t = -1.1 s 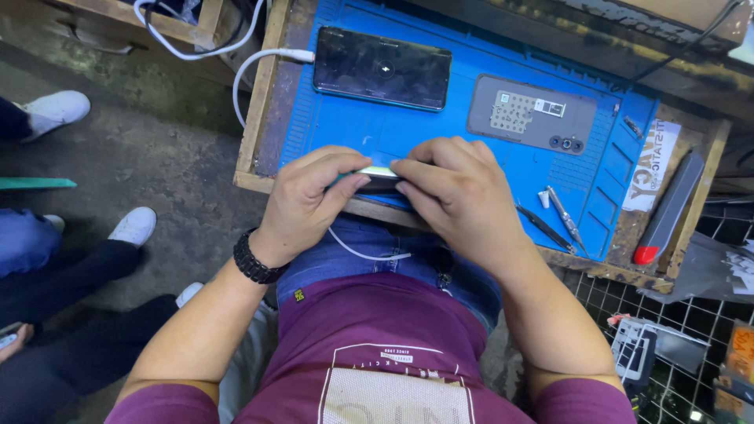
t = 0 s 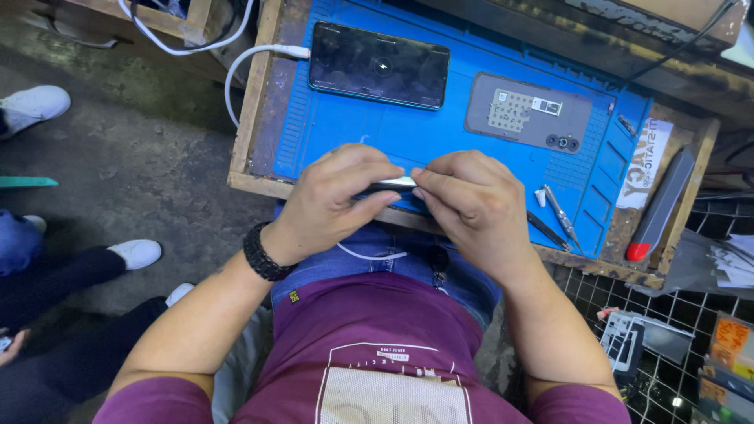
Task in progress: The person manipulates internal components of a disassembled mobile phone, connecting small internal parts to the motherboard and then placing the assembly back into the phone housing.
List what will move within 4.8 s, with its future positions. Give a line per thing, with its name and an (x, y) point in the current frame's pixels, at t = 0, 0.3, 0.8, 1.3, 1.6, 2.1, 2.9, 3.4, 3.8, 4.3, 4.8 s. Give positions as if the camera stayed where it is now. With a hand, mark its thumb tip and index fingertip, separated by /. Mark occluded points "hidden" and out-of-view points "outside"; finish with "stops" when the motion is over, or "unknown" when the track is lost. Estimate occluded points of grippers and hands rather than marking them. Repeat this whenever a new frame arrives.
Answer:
light green smartphone: (395, 185) (410, 184) (434, 191) (458, 189) (457, 188) (461, 193) (470, 191) (498, 208) (490, 187) (483, 161) (455, 180)
left hand: (393, 194)/(395, 173) (397, 191)/(397, 177) (422, 193)/(423, 184) (446, 200)/(451, 184) (447, 195)/(454, 183) (450, 201)/(451, 189) (459, 202)/(467, 181) (495, 205)/(504, 187) (480, 170)/(487, 151) (447, 225)/(461, 172) (407, 200)/(416, 176)
right hand: (416, 191)/(415, 176) (433, 201)/(433, 182) (450, 202)/(447, 187) (469, 203)/(470, 182) (464, 201)/(467, 184) (478, 207)/(479, 189) (505, 206)/(511, 182) (521, 213)/(529, 188) (520, 198)/(546, 156) (543, 155)/(548, 122) (518, 187)/(514, 168)

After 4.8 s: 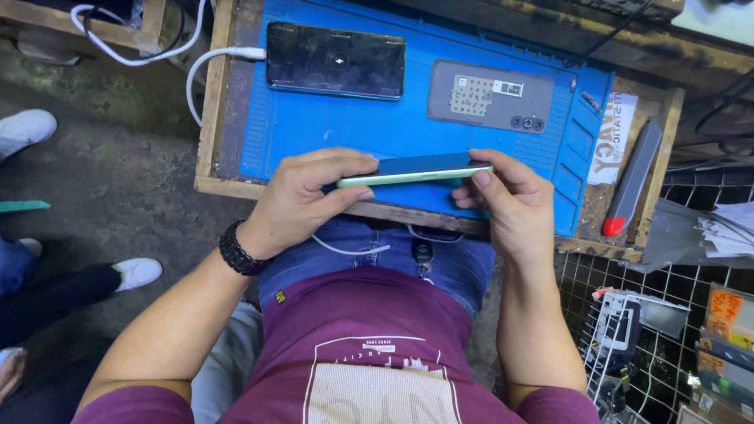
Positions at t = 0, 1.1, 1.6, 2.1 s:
light green smartphone: (415, 172) (399, 181) (398, 186) (409, 179)
left hand: (365, 195)/(371, 171) (383, 204)/(380, 188) (369, 209)/(365, 192) (383, 200)/(385, 185)
right hand: (480, 173)/(475, 155) (403, 194)/(402, 182) (401, 201)/(403, 181) (422, 195)/(423, 169)

